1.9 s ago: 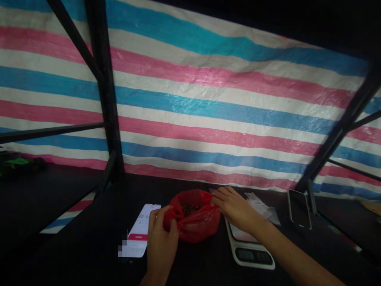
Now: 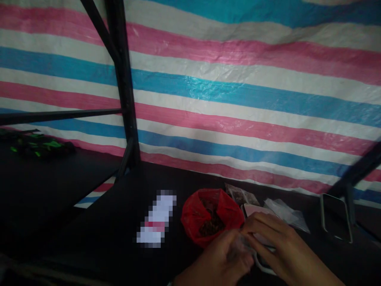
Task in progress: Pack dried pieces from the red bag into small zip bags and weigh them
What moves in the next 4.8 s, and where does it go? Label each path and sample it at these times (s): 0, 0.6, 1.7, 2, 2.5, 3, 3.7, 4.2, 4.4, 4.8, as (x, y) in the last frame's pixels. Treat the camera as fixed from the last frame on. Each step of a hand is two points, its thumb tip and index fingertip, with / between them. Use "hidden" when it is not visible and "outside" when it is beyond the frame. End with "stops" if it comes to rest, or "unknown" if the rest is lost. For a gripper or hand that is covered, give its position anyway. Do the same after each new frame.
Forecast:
small clear zip bag: (240, 248) (196, 214) hidden hidden (202, 238) (200, 220) (206, 225) (189, 219) hidden hidden
small clear plastic measuring cup: hidden hidden hidden hidden (212, 219) (221, 205) (216, 215) (217, 209) (213, 210) hidden
left hand: (254, 253)/(254, 243) (208, 212)/(208, 212) unknown
right hand: (244, 233)/(240, 239) (216, 215)/(211, 212) (224, 219)/(214, 211) (230, 222)/(214, 215) (216, 226)/(205, 221) (223, 212)/(216, 202) (222, 222)/(205, 219) (226, 214)/(210, 204) (221, 214)/(208, 207) (222, 217)/(207, 210)

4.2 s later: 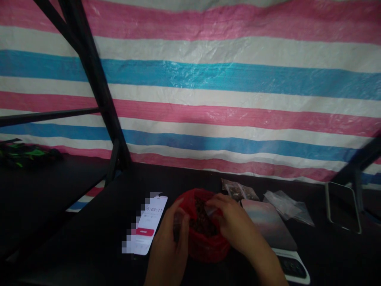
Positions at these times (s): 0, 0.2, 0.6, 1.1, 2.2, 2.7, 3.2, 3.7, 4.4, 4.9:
red plastic bag of dried pieces: (202, 225) (202, 225) (200, 228) (196, 226) (203, 217) stops
small clear zip bag: (178, 225) hidden hidden hidden hidden (177, 204) outside outside outside outside
left hand: (187, 213)/(184, 202) (189, 216)/(181, 202) (180, 217)/(184, 215) (178, 201)/(178, 209) (192, 213)/(193, 195) (185, 200)/(174, 191) outside outside outside outside
right hand: (220, 215)/(203, 204) (215, 214)/(201, 208) (216, 218)/(200, 210) (201, 225)/(188, 214) (210, 216)/(194, 210) (211, 219)/(201, 204) outside outside/(193, 274) outside (196, 267)/(185, 256)

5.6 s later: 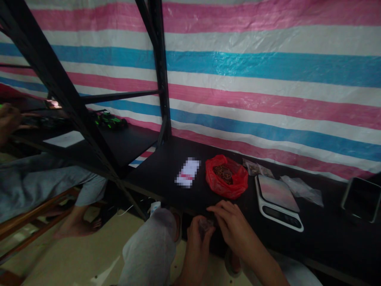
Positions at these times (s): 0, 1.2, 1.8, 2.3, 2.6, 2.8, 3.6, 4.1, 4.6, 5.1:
small clear zip bag: (205, 226) (216, 171) (215, 171) (209, 168) (211, 174) (212, 174) (212, 172) (213, 170) (223, 174) (229, 174)
small clear plastic measuring cup: (227, 175) (227, 175) (227, 175) (229, 173) (230, 175) (230, 174) (231, 171) stops
left hand: (209, 226)/(207, 220) (220, 170)/(220, 167) (218, 170)/(216, 166) (216, 165)/(210, 161) (216, 171)/(211, 163) (217, 168)/(212, 158) unknown
right hand: (218, 215)/(204, 211) (230, 178)/(224, 172) (237, 165)/(236, 156) (232, 166)/(230, 161) (233, 168)/(227, 168) (230, 171)/(226, 169) (223, 174)/(215, 169) (235, 163)/(230, 161) (234, 165)/(229, 160) (246, 173)/(227, 164)

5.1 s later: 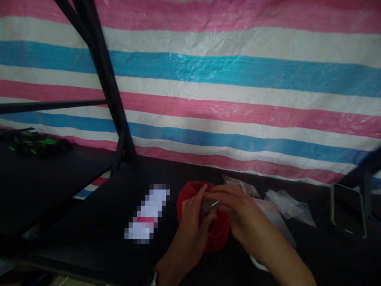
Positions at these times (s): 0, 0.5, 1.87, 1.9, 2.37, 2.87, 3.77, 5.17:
red plastic bag of dried pieces: (204, 217) (204, 217) (200, 221) (200, 221) (199, 222) (197, 219) stops
small clear zip bag: (205, 210) (201, 208) (171, 201) (171, 201) (167, 200) (161, 197) (200, 213) (199, 210)
small clear plastic measuring cup: (211, 203) (215, 200) hidden hidden (202, 214) (201, 211) (204, 209) hidden
left hand: (210, 211)/(206, 187) (204, 208)/(200, 193) (183, 198)/(177, 189) (182, 198)/(176, 189) (178, 196)/(174, 188) (169, 195)/(158, 180) (204, 214)/(206, 197) (191, 199)/(195, 191)
right hand: (226, 209)/(198, 199) (225, 204)/(204, 196) (215, 213)/(200, 201) (215, 213)/(199, 202) (209, 221)/(192, 212) (207, 217)/(196, 206) (216, 214)/(192, 211) (211, 196)/(205, 198)

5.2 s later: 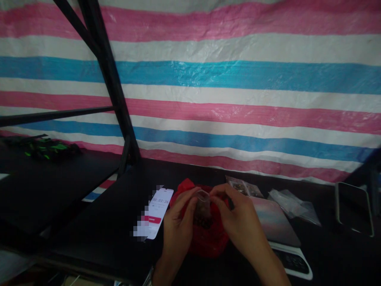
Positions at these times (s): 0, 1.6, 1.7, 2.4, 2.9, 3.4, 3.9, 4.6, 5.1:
red plastic bag of dried pieces: (201, 219) (201, 219) (201, 219) (205, 212) (209, 216) (202, 216) stops
small clear zip bag: (202, 209) (272, 219) (272, 219) (272, 219) (272, 219) (266, 219) (264, 219) (228, 214) (219, 223)
left hand: (195, 198)/(198, 190) (198, 234)/(199, 221) (191, 220)/(188, 206) (191, 225)/(204, 217) (196, 225)/(204, 216) (249, 284)/outside (231, 224)/(240, 219) (227, 212)/(224, 204) (208, 211)/(223, 212)
right hand: (214, 195)/(209, 196) (265, 196)/(257, 191) (246, 212)/(238, 200) (233, 225)/(221, 222) (284, 197)/(272, 197) (272, 202)/(267, 197) (261, 207)/(259, 203) (226, 204)/(219, 198) (211, 206)/(207, 211)

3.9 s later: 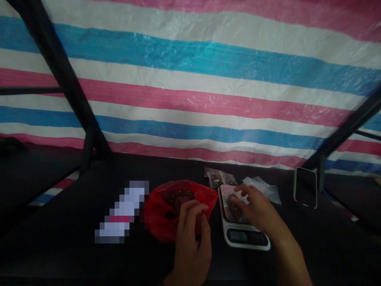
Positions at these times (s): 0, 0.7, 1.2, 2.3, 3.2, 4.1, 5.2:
small clear zip bag: (236, 206) (201, 205) (193, 214) (181, 222) (178, 202) (237, 201) (235, 202)
small clear plastic measuring cup: (183, 201) hidden hidden hidden (198, 196) (276, 184) (268, 177)
left hand: (201, 215)/(209, 209) (197, 204)/(198, 196) (182, 204)/(197, 203) (169, 211)/(186, 213) (175, 207)/(175, 191) (247, 202)/(241, 187) (245, 198)/(241, 186)
right hand: (233, 195)/(232, 191) (196, 197)/(191, 191) (182, 199)/(179, 205) (197, 200)/(184, 194) (197, 198)/(186, 191) (278, 189)/(273, 179) (271, 182)/(268, 173)

